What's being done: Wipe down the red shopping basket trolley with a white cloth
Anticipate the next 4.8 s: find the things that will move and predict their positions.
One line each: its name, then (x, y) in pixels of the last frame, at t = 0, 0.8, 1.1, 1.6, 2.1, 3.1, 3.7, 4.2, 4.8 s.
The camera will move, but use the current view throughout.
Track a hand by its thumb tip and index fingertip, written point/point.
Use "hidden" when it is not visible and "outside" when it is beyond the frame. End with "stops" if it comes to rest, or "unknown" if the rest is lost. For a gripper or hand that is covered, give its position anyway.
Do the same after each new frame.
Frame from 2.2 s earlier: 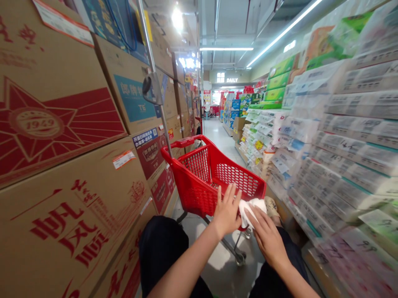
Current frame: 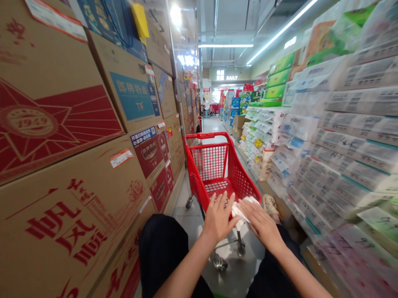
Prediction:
red shopping basket trolley: (219, 175) (220, 177) (219, 177) (216, 177) (217, 178) (221, 178) (229, 176) stops
white cloth: (244, 209) (250, 204) (245, 188) (247, 206) (240, 193) (229, 198) (236, 192) (231, 195) (233, 193)
left hand: (240, 217)/(236, 195) (243, 222)/(239, 201) (241, 222)/(238, 202) (236, 217)/(240, 204) (229, 217)/(235, 206) (212, 208)/(213, 197) (227, 212)/(223, 191) (219, 208)/(217, 190) (229, 209)/(223, 188)
right hand: (249, 220)/(239, 207) (252, 204)/(246, 195) (246, 186)/(242, 180) (250, 206)/(243, 198) (241, 192)/(236, 187) (229, 205)/(225, 196) (239, 194)/(232, 187) (235, 198)/(228, 191) (238, 199)/(229, 189)

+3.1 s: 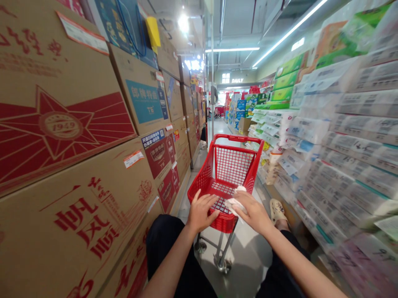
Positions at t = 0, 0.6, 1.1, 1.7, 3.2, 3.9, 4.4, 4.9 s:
red shopping basket trolley: (228, 180) (236, 178) (239, 179) (239, 179) (237, 178) (240, 179) (244, 182) (243, 179)
white cloth: (236, 200) (243, 194) (238, 198) (239, 196) (247, 191) (254, 192) (254, 201) (255, 207)
left hand: (218, 210)/(220, 199) (234, 214)/(230, 193) (226, 210)/(224, 192) (236, 211)/(230, 191) (231, 216)/(227, 195) (241, 219)/(239, 196) (237, 217)/(232, 194) (240, 215)/(235, 191)
right hand: (236, 208)/(232, 198) (246, 197)/(239, 190) (242, 201)/(235, 193) (245, 202)/(235, 191) (249, 197)/(244, 188) (257, 200)/(249, 190) (260, 211)/(251, 200) (257, 223)/(249, 209)

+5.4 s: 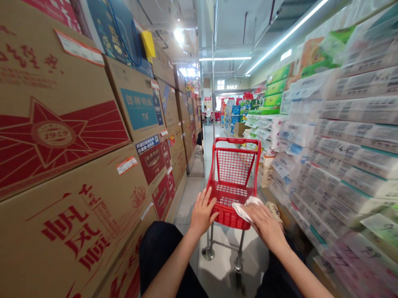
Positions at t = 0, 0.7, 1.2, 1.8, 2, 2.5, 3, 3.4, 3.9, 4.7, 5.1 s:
white cloth: (247, 209) (237, 208) (238, 212) (242, 214) (237, 216) (254, 211) (238, 209) (233, 210) (222, 198) (227, 202) (218, 188)
left hand: (220, 212)/(220, 198) (219, 215)/(221, 195) (225, 222)/(226, 198) (228, 224)/(230, 200) (225, 222)/(229, 201) (234, 226)/(236, 204) (251, 219)/(250, 204) (242, 214)/(242, 206) (236, 208)/(234, 205) (238, 211)/(242, 205) (226, 194)/(230, 190)
right hand: (249, 219)/(239, 206) (237, 217)/(231, 202) (229, 213)/(222, 204) (239, 218)/(233, 207) (234, 216)/(226, 206) (251, 222)/(245, 207) (258, 212)/(251, 202) (256, 210)/(252, 208) (242, 205)/(241, 206) (247, 205)/(250, 211) (249, 206)/(252, 213)

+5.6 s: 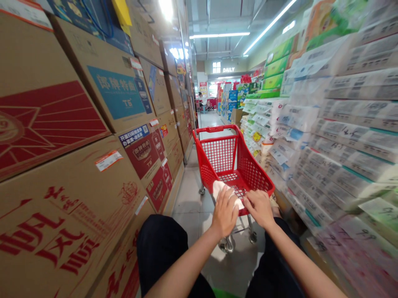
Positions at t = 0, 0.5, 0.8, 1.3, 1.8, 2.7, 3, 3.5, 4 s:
white cloth: (226, 195) (216, 179) (225, 192) (217, 182) (227, 194) (220, 188) (222, 193) (222, 193) (225, 186)
left hand: (237, 207)/(239, 197) (224, 184)/(229, 184) (239, 205)/(240, 202) (225, 186)/(229, 186) (232, 196)/(236, 196) (227, 190)/(229, 188) (235, 197)/(234, 197) (229, 201)/(230, 194) (239, 193)/(236, 186)
right hand: (245, 197)/(248, 203) (245, 197)/(248, 203) (248, 198)/(250, 205) (247, 198)/(249, 205) (250, 200)/(253, 207) (251, 201)/(255, 209) (249, 200)/(252, 207) (249, 201)/(252, 208) (245, 196)/(246, 201)

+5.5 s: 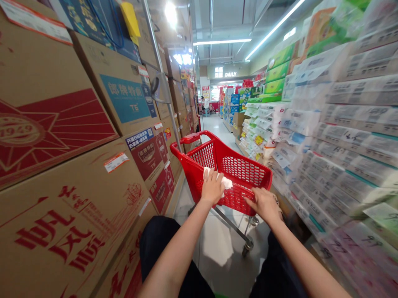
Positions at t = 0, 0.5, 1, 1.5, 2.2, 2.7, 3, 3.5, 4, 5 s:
red shopping basket trolley: (221, 174) (221, 174) (221, 174) (224, 175) (224, 175) (226, 177) (227, 179) (228, 180) (230, 179) (238, 187)
white cloth: (217, 180) (234, 188) (222, 183) (216, 178) (213, 177) (217, 180) (204, 173) (233, 191) (227, 186) (214, 185)
left hand: (224, 184)/(225, 175) (234, 196)/(239, 183) (232, 190)/(228, 178) (219, 187)/(224, 174) (215, 183)/(220, 172) (216, 187)/(222, 175) (206, 179)/(211, 169) (233, 199)/(238, 184) (228, 191)/(234, 178) (214, 192)/(222, 180)
right hand: (247, 197)/(252, 196) (246, 199)/(247, 195) (246, 198)/(249, 196) (246, 198)/(250, 196) (247, 198)/(250, 195) (254, 202)/(257, 199) (257, 204)/(261, 202) (260, 206)/(263, 201) (241, 202)/(243, 192) (248, 203)/(251, 198)

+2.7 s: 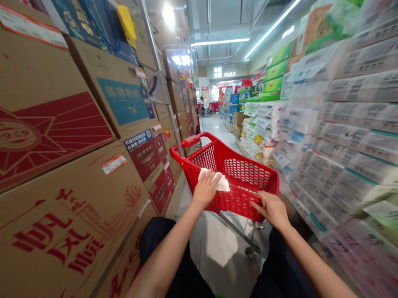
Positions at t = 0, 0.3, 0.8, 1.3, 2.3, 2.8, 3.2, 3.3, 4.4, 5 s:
red shopping basket trolley: (225, 177) (226, 179) (226, 180) (228, 179) (236, 186) (240, 187) (240, 186) (239, 186) (233, 186) (232, 185)
white cloth: (215, 180) (203, 173) (232, 191) (225, 186) (212, 186) (221, 191) (231, 194) (237, 196) (225, 192) (235, 200)
left hand: (215, 187)/(220, 175) (204, 179)/(209, 169) (231, 199)/(237, 184) (227, 191)/(232, 178) (212, 192)/(220, 180) (218, 197)/(228, 186) (231, 201)/(236, 188) (238, 204)/(243, 190) (223, 196)/(229, 184) (234, 206)/(241, 191)
right hand: (252, 201)/(256, 198) (256, 204)/(260, 201) (259, 206)/(262, 201) (240, 202)/(242, 191) (246, 203)/(250, 198) (251, 203)/(256, 201) (248, 202)/(253, 199) (249, 203)/(252, 198) (247, 207)/(245, 202) (252, 210)/(247, 205)

